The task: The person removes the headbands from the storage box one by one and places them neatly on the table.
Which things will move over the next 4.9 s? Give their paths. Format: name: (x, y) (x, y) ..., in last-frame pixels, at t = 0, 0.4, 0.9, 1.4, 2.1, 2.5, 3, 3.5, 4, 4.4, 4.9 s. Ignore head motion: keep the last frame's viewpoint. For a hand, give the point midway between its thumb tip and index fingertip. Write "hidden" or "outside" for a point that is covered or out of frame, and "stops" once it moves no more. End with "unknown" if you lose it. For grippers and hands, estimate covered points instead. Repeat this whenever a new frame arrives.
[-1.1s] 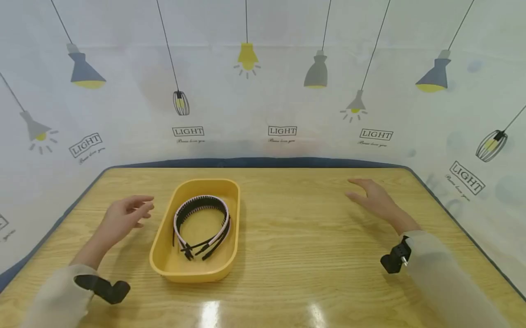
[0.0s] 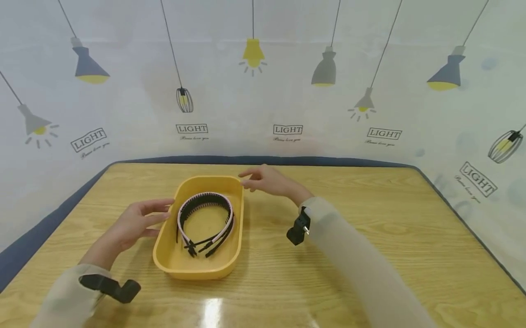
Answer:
pink toothed headband: (205, 220) (205, 220) (205, 220) (205, 221) (207, 213) (212, 195) (238, 181) (267, 189) (273, 207) (271, 210) (270, 211)
right hand: (242, 178) (229, 178) (217, 186) (216, 195) (216, 186) (221, 169) (246, 156) (273, 165) (277, 182) (275, 187) (275, 189)

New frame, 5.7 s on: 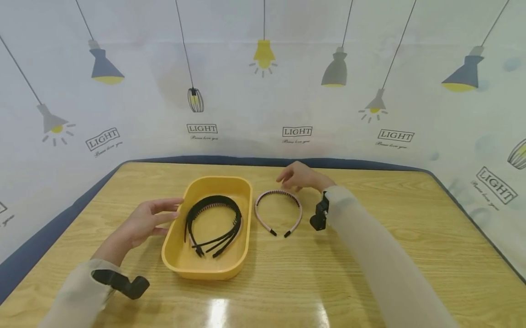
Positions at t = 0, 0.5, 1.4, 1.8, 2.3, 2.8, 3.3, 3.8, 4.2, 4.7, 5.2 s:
thin black headband: (212, 222) (212, 222) (212, 222) (212, 222) (212, 222) (212, 222) (213, 222) (214, 220) (214, 215) (221, 205) (238, 202)
right hand: (280, 183) (261, 179) (232, 189) (226, 191) (224, 192) (225, 195) (224, 195) (223, 192) (223, 187) (230, 179) (246, 175)

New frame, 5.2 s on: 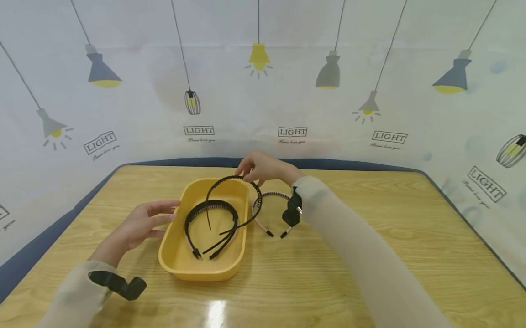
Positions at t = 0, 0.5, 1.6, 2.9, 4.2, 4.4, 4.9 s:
thin black headband: (234, 203) (252, 202) (288, 207) (323, 214) stops
right hand: (242, 177) (259, 177) (292, 183) (322, 190) (319, 193) (318, 191) (309, 182)

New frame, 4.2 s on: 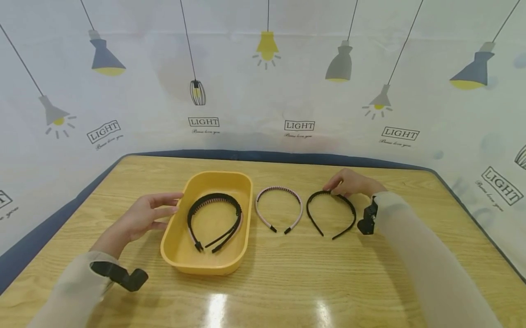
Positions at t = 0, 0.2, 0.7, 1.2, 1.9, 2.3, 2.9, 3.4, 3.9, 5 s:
right hand: (325, 189) (324, 187) (316, 178) (281, 175) (237, 186) (229, 187) (226, 185) (221, 188) (220, 190) (223, 191)

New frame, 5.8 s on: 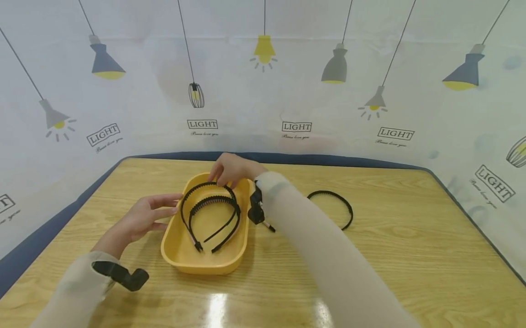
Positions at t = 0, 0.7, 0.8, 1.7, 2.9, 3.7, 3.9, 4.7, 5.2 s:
thin black headband: (210, 210) (226, 207) (230, 206) (276, 202) (322, 213) (351, 215) (358, 213) (380, 215) (385, 218)
right hand: (217, 182) (231, 176) (234, 175) (277, 174) (322, 187) (348, 189) (354, 188) (374, 191) (374, 194)

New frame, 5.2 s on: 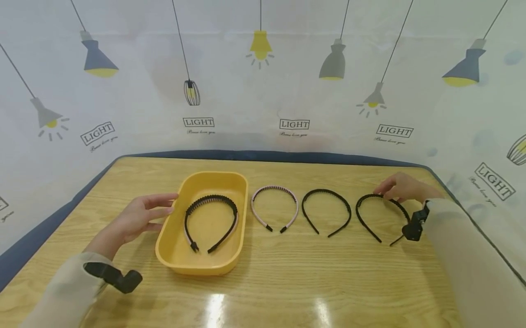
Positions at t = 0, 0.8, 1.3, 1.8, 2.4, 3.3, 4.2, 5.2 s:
right hand: (372, 193) (369, 192) (351, 183) (313, 179) (262, 184) (220, 188) (214, 184) (215, 191)

